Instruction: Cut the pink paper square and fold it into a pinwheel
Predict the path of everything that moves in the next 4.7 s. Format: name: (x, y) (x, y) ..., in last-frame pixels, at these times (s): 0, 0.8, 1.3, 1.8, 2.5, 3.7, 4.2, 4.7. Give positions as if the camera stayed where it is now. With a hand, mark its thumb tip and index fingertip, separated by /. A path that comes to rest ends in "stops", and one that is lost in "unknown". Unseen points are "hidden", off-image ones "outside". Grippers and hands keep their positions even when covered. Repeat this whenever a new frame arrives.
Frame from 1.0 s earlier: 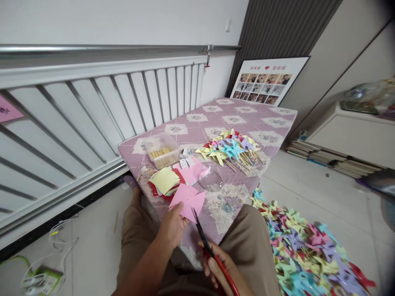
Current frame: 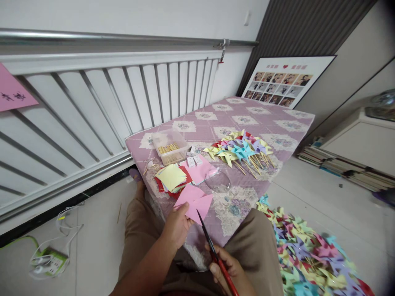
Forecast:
pink paper square: (194, 202) (192, 201) (190, 208) (199, 235) (212, 216) (186, 195) (189, 198) (190, 199)
red-handled scissors: (214, 251) (212, 251) (230, 238) (222, 227) (238, 221) hidden hidden (209, 248)
left hand: (191, 202)/(193, 199) (188, 201)/(190, 198) (184, 206)/(187, 205) (191, 227)/(191, 226) (201, 230)/(205, 230) (183, 194)/(184, 187) (185, 198)/(186, 191) (186, 199)/(188, 192)
right hand: (208, 263)/(202, 255) (211, 268)/(201, 250) (230, 250)/(219, 235) (211, 232)/(208, 214) (222, 220)/(221, 215) unknown

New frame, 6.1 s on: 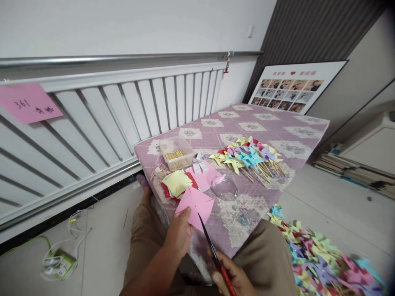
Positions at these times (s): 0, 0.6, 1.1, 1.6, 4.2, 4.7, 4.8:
pink paper square: (196, 206) (193, 211) (208, 244) (217, 225) (197, 199) stops
red-handled scissors: (215, 256) (235, 245) (232, 235) (243, 232) hidden hidden hidden
left hand: (191, 207)/(193, 200) (188, 207)/(192, 203) (203, 236)/(208, 229) (206, 237)/(214, 230) (192, 201)/(192, 193) stops
right hand: (211, 272)/(204, 254) (232, 255)/(223, 242) (221, 242)/(218, 223) (227, 230)/(231, 222) unknown

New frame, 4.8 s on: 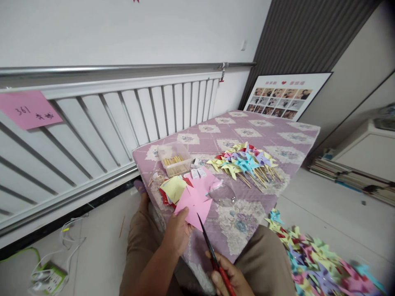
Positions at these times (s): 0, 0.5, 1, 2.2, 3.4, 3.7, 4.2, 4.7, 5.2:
pink paper square: (194, 206) (178, 200) (179, 208) (193, 215) (195, 217) (195, 218) stops
red-handled scissors: hidden (230, 250) (222, 221) (225, 226) stops
left hand: (189, 207)/(190, 200) (175, 202)/(173, 195) (175, 210)/(174, 204) (186, 215)/(191, 210) (193, 223)/(193, 216) (196, 224)/(198, 219) (199, 227)/(198, 219) (201, 230)/(202, 224) (197, 228)/(197, 225)

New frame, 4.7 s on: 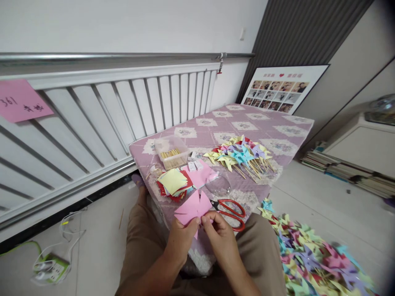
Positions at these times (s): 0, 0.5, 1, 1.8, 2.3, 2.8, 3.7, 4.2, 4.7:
pink paper square: (194, 208) (194, 209) (199, 218) (204, 208) (200, 208) (193, 203) (199, 204) stops
left hand: (198, 217)/(199, 212) (194, 215)/(194, 213) (194, 225)/(200, 219) (198, 218)/(199, 215) (201, 212)/(202, 212) (194, 203)/(195, 201) (201, 207)/(200, 204) unknown
right hand: (203, 216)/(203, 223) (214, 211)/(217, 207) (201, 221)/(198, 219) (204, 211)/(203, 211) (201, 212)/(199, 210) (208, 211)/(207, 209) (206, 224)/(201, 217) (206, 217)/(206, 223) (208, 216)/(210, 224)

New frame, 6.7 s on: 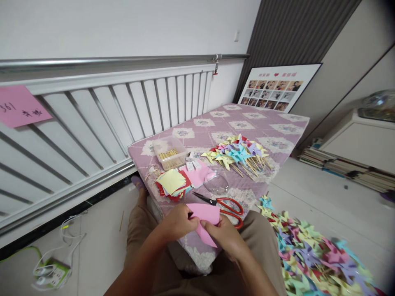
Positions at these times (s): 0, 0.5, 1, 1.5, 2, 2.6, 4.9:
pink paper square: (205, 220) (209, 212) (208, 202) (212, 192) (216, 184) (222, 173) (212, 180)
left hand: (195, 221)/(195, 224) (198, 210)/(199, 207) (205, 205)/(206, 202) unknown
right hand: (200, 221)/(197, 214) (204, 213)/(201, 210) (207, 203)/(205, 202) (211, 192)/(207, 192) (229, 186)/(230, 182) (226, 188)/(221, 180) (232, 187)/(221, 183)

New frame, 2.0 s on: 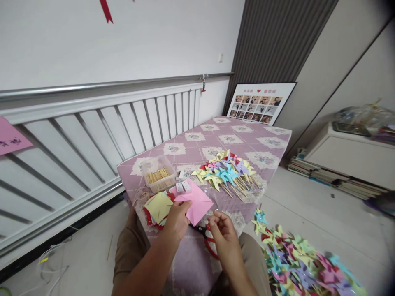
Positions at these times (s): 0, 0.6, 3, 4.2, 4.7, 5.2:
pink paper square: (199, 216) (203, 205) (191, 218) (195, 223) (194, 220) (193, 219)
right hand: (211, 219)/(213, 213) (208, 222)/(203, 213) (210, 227)/(198, 224) (200, 225)/(202, 234) (199, 221)/(202, 228) (197, 220)/(201, 226)

